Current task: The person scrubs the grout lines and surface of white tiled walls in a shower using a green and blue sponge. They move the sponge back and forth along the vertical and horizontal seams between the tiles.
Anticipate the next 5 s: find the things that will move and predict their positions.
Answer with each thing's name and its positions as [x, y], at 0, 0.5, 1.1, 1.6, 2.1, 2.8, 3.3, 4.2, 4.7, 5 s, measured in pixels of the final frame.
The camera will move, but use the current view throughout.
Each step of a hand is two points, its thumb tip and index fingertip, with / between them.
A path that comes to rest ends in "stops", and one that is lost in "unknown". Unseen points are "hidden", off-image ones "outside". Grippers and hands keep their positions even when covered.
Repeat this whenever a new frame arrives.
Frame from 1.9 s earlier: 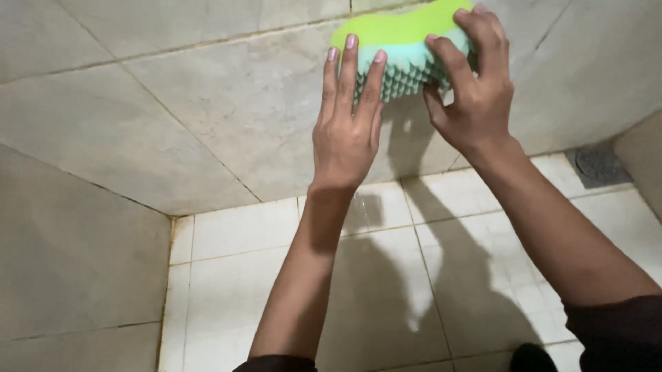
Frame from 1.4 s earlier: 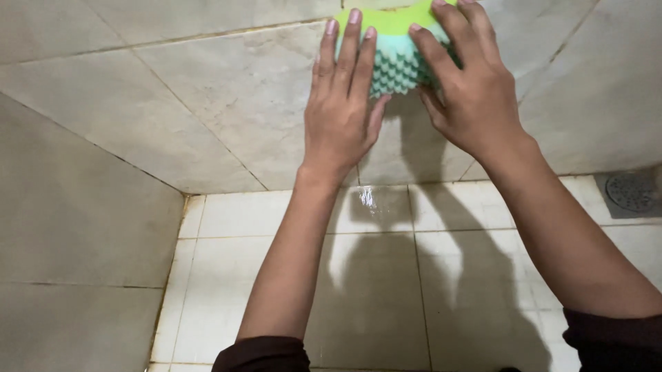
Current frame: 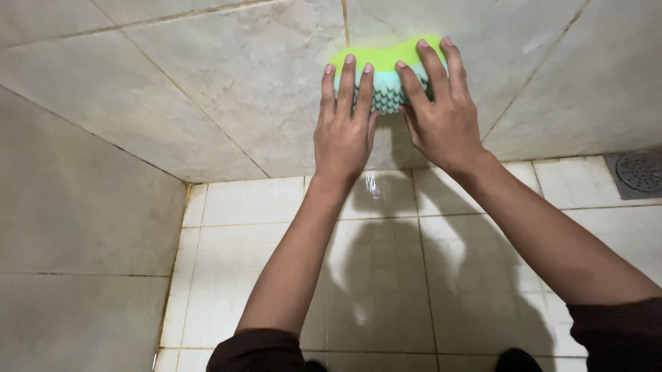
green and blue sponge: [391, 73] [392, 91] [394, 101] [392, 107] [393, 116] [395, 125] [399, 132] [398, 122] [378, 47] [367, 50]
left hand: [376, 114]/[369, 67] [378, 129]/[373, 86] [379, 133]/[375, 97] [380, 136]/[376, 104] [373, 141]/[377, 111] [375, 152]/[379, 121] [380, 155]/[385, 129] [381, 153]/[381, 117] [329, 91]/[346, 38] [317, 99]/[338, 43]
right hand: [403, 108]/[399, 67] [407, 121]/[401, 86] [408, 128]/[403, 97] [408, 132]/[402, 102] [412, 140]/[404, 111] [415, 144]/[404, 119] [419, 147]/[407, 128] [420, 142]/[411, 121] [409, 88]/[395, 52] [399, 86]/[378, 54]

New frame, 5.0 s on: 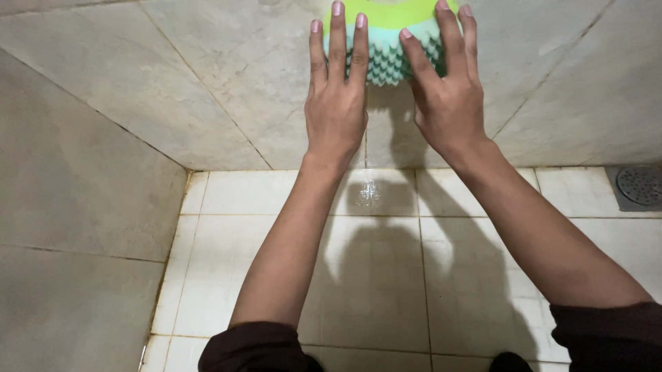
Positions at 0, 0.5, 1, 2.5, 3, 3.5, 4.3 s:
green and blue sponge: [391, 35] [368, 41] [369, 58] [374, 113] [376, 123] [376, 134] [386, 139]
left hand: [332, 84]/[362, 24] [318, 87]/[336, 32] [348, 106]/[338, 47] [358, 146]/[351, 105] [357, 156]/[354, 115] [360, 168]/[359, 128] [371, 176]/[372, 137]
right hand: [419, 76]/[403, 40] [400, 81]/[382, 49] [387, 95]/[371, 63] [393, 130]/[383, 107] [396, 135]/[384, 119] [398, 143]/[386, 132] [411, 148]/[401, 141]

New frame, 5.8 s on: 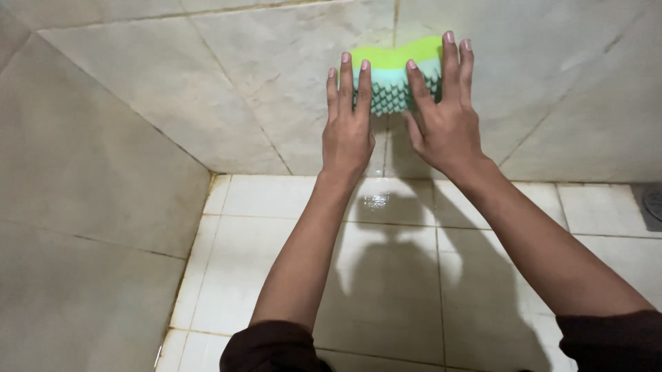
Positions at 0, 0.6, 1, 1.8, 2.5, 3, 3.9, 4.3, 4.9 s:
green and blue sponge: [398, 73] [395, 73] [406, 73] [411, 70] [408, 74] [411, 79] [426, 84] [431, 85] [411, 95]
left hand: [351, 117]/[366, 61] [353, 119]/[375, 71] [365, 112]/[388, 67] [397, 121]/[396, 68] [389, 109]/[400, 70] [392, 116]/[402, 76] [410, 117]/[423, 80] [400, 122]/[421, 83] [366, 128]/[395, 85]
right hand: [415, 103]/[406, 64] [431, 97]/[417, 65] [444, 105]/[424, 70] [425, 106]/[419, 69] [418, 109]/[414, 75] [418, 112]/[417, 82] [445, 117]/[438, 83] [436, 120]/[439, 82] [420, 127]/[414, 94]

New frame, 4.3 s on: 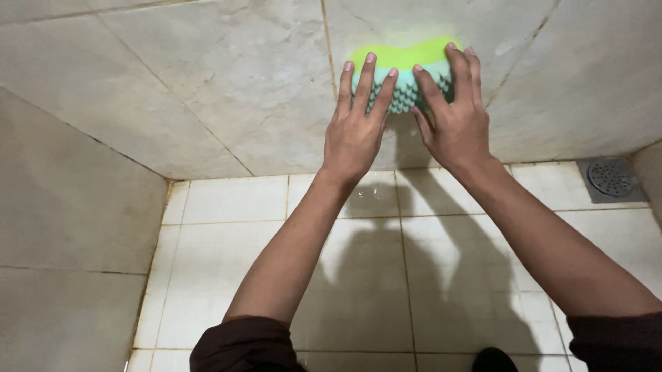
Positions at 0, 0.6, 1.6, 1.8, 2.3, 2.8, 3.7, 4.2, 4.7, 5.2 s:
green and blue sponge: [407, 73] [385, 86] [389, 99] [389, 101] [395, 110] [402, 124] [393, 72] [379, 74] [373, 77] [372, 99]
left hand: [376, 114]/[396, 71] [340, 122]/[368, 75] [368, 128]/[375, 93] [371, 128]/[375, 97] [382, 132]/[384, 106] [375, 148]/[388, 120] [344, 108]/[380, 59] [326, 118]/[362, 63] [367, 120]/[356, 72] [363, 136]/[356, 95]
right hand: [415, 111]/[415, 71] [398, 119]/[389, 85] [405, 124]/[397, 98] [407, 122]/[397, 101] [409, 128]/[401, 107] [417, 138]/[403, 124] [424, 94]/[414, 71] [401, 99]/[380, 77] [379, 117]/[375, 86] [379, 129]/[368, 103]

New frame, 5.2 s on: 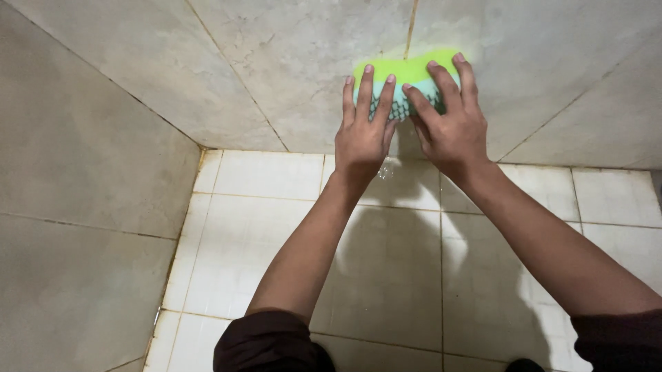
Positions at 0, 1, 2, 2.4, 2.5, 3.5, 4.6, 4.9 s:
green and blue sponge: [409, 84] [410, 115] [421, 66] [400, 73] [392, 74] [415, 75] [439, 74] [428, 76]
left hand: [394, 122]/[394, 78] [386, 141]/[396, 110] [371, 107]/[410, 55] [352, 112]/[385, 62] [345, 114]/[376, 63] [376, 111]/[403, 64] [389, 112]/[427, 66] [382, 115]/[414, 69]
right hand: [412, 116]/[405, 87] [423, 136]/[409, 120] [438, 93]/[441, 68] [416, 100]/[417, 76] [409, 100]/[408, 77] [438, 100]/[431, 76] [456, 99]/[461, 68] [446, 101]/[448, 71]

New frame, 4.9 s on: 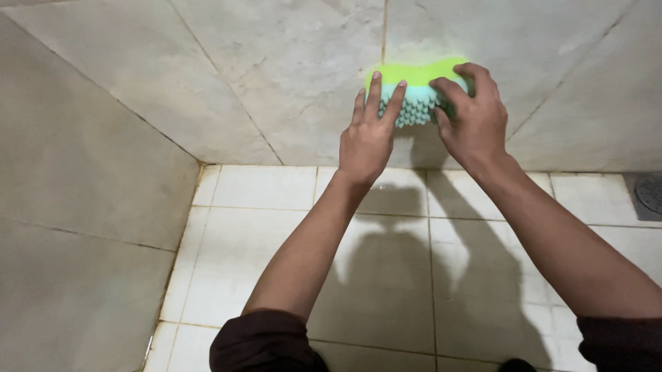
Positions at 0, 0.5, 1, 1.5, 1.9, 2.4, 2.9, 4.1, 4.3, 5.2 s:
green and blue sponge: [418, 89] [409, 101] [428, 95] [454, 72] [482, 52] [449, 36] [395, 32] [262, 29] [270, 34] [318, 56]
left hand: [376, 126]/[404, 82] [395, 136]/[403, 87] [417, 130]/[421, 87] [434, 113]/[443, 70] [458, 96]/[471, 48] [429, 77]/[437, 32] [376, 71]/[384, 23] [260, 80]/[240, 40] [270, 87]/[250, 44] [302, 83]/[300, 51]
right hand: [436, 111]/[436, 84] [432, 112]/[429, 92] [446, 130]/[442, 89] [465, 98]/[467, 76] [494, 87]/[496, 57] [463, 69]/[469, 35] [412, 68]/[415, 35] [300, 61]/[277, 22] [300, 65]/[275, 26] [345, 85]/[335, 50]

